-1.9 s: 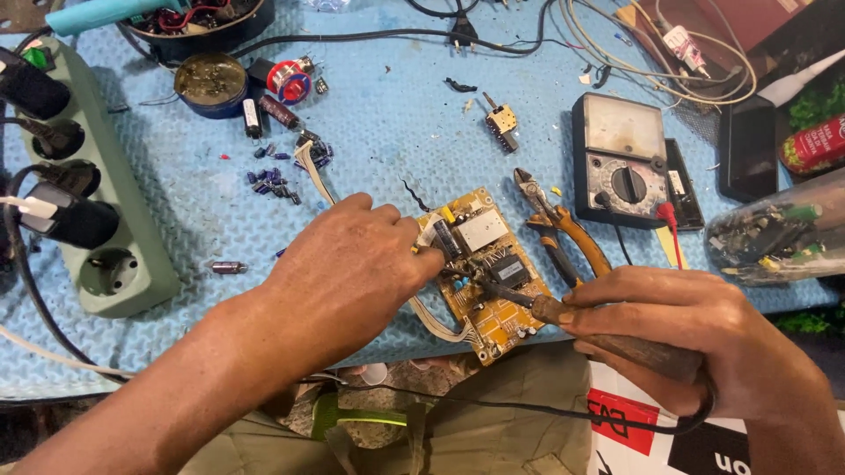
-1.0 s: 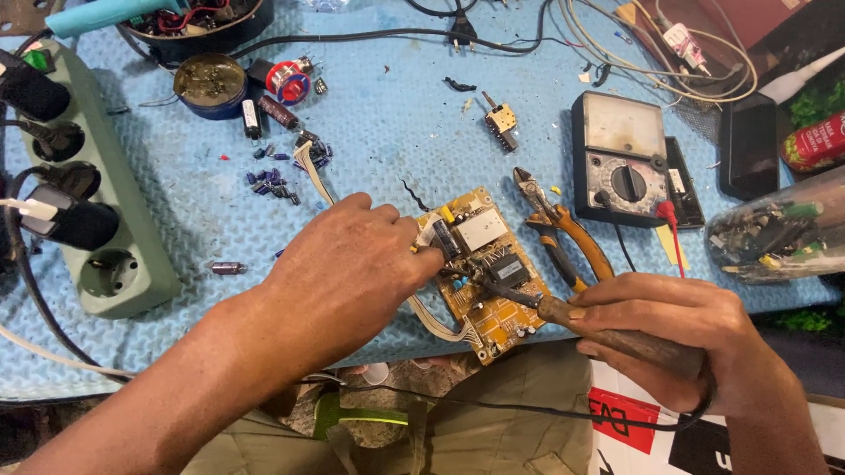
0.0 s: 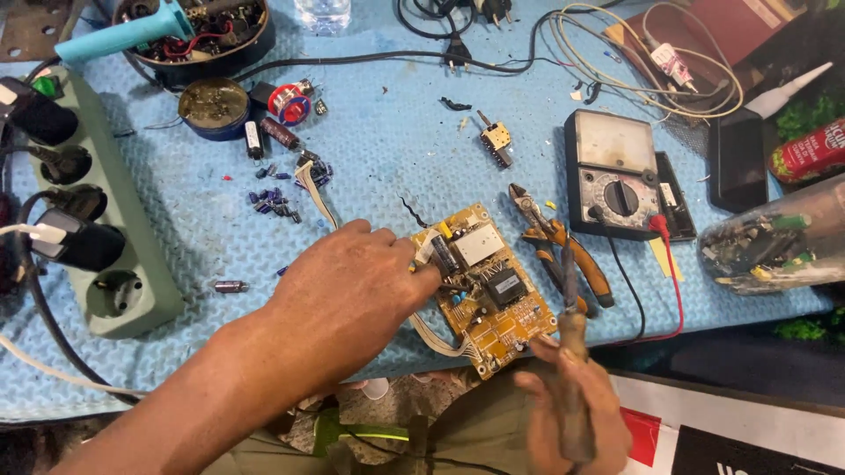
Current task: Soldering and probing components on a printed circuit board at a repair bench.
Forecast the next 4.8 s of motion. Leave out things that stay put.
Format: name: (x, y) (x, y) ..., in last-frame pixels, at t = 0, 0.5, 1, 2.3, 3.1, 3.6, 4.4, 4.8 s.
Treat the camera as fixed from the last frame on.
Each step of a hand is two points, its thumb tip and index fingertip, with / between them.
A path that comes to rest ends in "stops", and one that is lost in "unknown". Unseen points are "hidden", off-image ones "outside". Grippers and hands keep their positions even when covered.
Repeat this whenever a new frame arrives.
wooden-handled soldering iron: (573, 350) (558, 330) (571, 383) (509, 380) stops
yellow screwdriver: (415, 267) (434, 295) stops
yellow-brown circuit board: (485, 289) (477, 278) stops
left hand: (390, 291)/(406, 298) (375, 367)/(416, 309) (378, 332)/(413, 318) (390, 329)/(418, 319) stops
right hand: (527, 379)/(560, 366) (492, 361)/(543, 325) (562, 458)/(589, 374) (501, 396)/(514, 363) (492, 398)/(504, 369) (490, 401)/(507, 374) stops

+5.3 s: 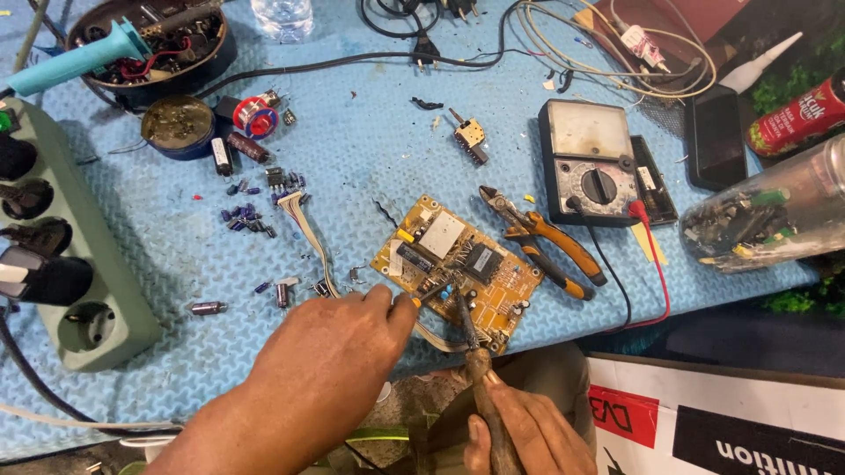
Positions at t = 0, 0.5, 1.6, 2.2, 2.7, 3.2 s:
wooden-handled soldering iron: (485, 388) (490, 382) (491, 395) (492, 396) stops
yellow screwdriver: (415, 302) (336, 282) (335, 231) stops
red and blue solder spool: (253, 117) (253, 117) (264, 102) (280, 85) hidden hidden
left hand: (360, 349)/(392, 332) (344, 317)/(318, 259) (303, 145)/(278, 115) (291, 92)/(278, 74) (416, 271)/(419, 272) (446, 314)/(439, 310)

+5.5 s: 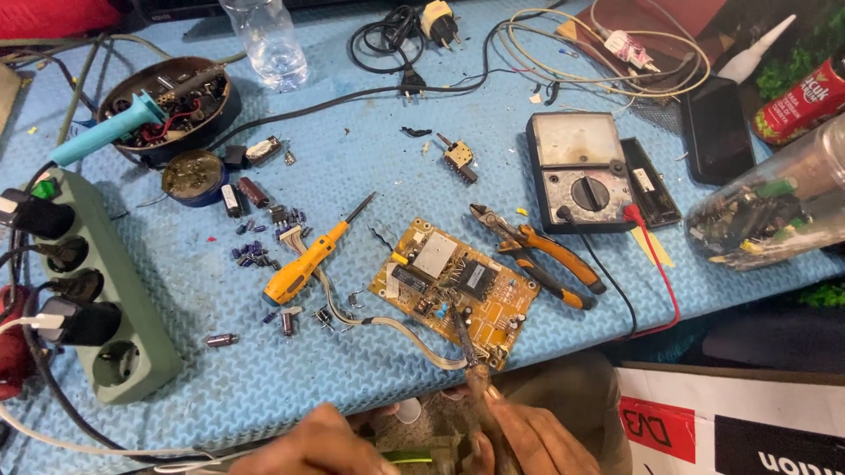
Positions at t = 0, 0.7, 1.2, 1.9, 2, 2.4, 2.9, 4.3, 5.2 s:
left hand: (370, 433)/outside (445, 325)/(434, 330) (445, 317)/(431, 330) (443, 322)/(429, 330) (442, 323)/(430, 329) (441, 322)/(431, 327) (439, 325)/(434, 324) (445, 321)/(431, 329) (354, 230)/(337, 220)
right hand: (475, 427)/(490, 393) (481, 424)/(491, 393) (482, 427)/(492, 396) (486, 425)/(492, 394) stops

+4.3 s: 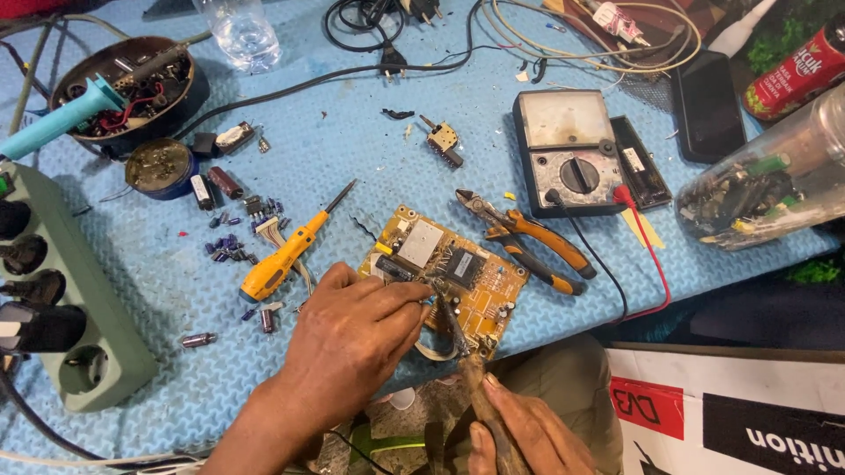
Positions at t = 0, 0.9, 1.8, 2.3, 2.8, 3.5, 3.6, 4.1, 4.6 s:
yellow screwdriver: (293, 248) (293, 248) (293, 248) (297, 232) (283, 245) (391, 314) stops
red and blue solder spool: hidden (301, 230) (276, 194) (264, 177) stops
left hand: (429, 311)/(415, 320) (332, 218)/(313, 207) (304, 181)/(294, 151) (305, 255)/(292, 230) (293, 270)/(294, 222) (341, 357)/(381, 307) (342, 353)/(376, 306) (347, 344)/(381, 308) (336, 372)/(377, 310)
right hand: (482, 418)/(487, 378) (479, 419)/(484, 383) (477, 418)/(484, 382) (474, 423)/(482, 382) (475, 422)/(482, 388) stops

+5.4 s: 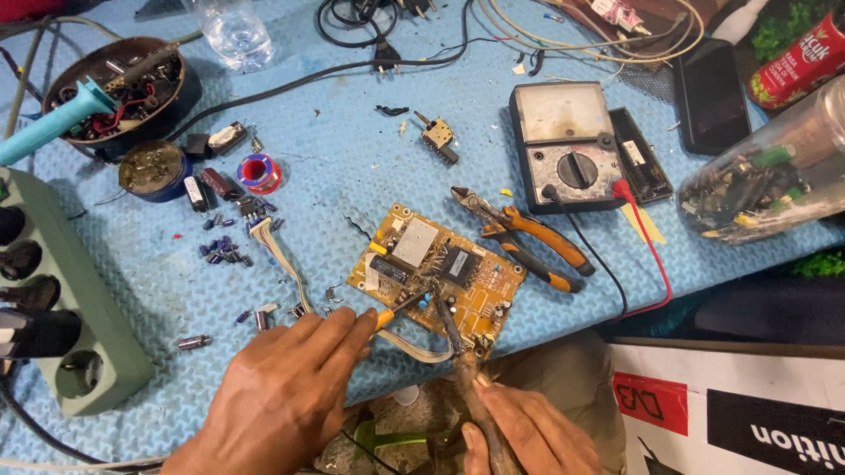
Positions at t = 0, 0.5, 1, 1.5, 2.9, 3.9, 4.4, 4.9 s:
wooden-handled soldering iron: (474, 387) (475, 388) (491, 391) (511, 384) (546, 334) (542, 324) (542, 322) (563, 361)
yellow screwdriver: (382, 321) (376, 330) (366, 337) (373, 328) (450, 340) (449, 347) (441, 363) (400, 355)
white ribbon cable: (306, 301) (306, 301) (306, 301) (306, 301) (306, 301) (306, 301) (306, 301) (309, 348)
left hand: (342, 360)/(372, 314) (365, 357)/(375, 315) (367, 353)/(372, 316) (363, 363)/(362, 318) (435, 377)/(445, 308) (418, 376)/(423, 350) (415, 388)/(411, 367) (412, 378)/(388, 347)
right hand: (475, 418)/(480, 383) (477, 420)/(483, 386) (489, 428)/(501, 387) (506, 424)/(526, 386) (499, 360)/(540, 330) (494, 361)/(536, 326) (496, 355)/(535, 327) (544, 400)/(569, 354)

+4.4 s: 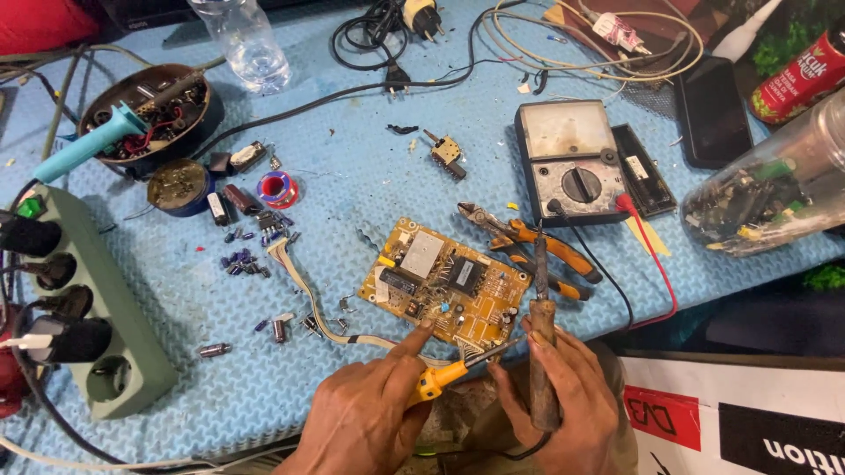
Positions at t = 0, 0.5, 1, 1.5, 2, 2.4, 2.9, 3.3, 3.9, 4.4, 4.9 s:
wooden-handled soldering iron: (543, 336) (564, 375) (504, 406) (480, 399) (482, 399) (488, 400) (486, 407) (485, 406) (495, 409) (490, 409) (483, 410)
yellow screwdriver: (445, 376) (403, 369) (328, 368) (294, 348) (282, 288) (226, 223) (271, 189) (303, 243) (357, 334) (371, 338) (375, 339)
red and blue solder spool: (277, 190) (277, 190) (277, 190) (277, 190) (277, 190) (277, 190) (287, 196) (329, 239) (369, 304) (366, 309) (366, 312)
white ribbon cable: (338, 338) (318, 360) (346, 384) stops
left hand: (419, 401)/(415, 380) (415, 391)/(393, 360) (342, 381)/(321, 342) (313, 359)/(287, 342) (298, 294)/(280, 312) (251, 231)/(217, 205) (289, 203)/(270, 197) (327, 257)/(325, 226) (361, 343)/(361, 298) (361, 353)/(369, 305) (361, 359)/(371, 308)
right hand: (498, 369)/(536, 341) (546, 414)/(570, 368) (510, 438)/(518, 398) (488, 427)/(490, 388) (484, 437)/(492, 392) (488, 439)/(497, 393) (489, 445)/(492, 400) (487, 443)/(493, 401) (497, 445)/(507, 408) (492, 446)/(501, 408) (489, 441)/(494, 404)

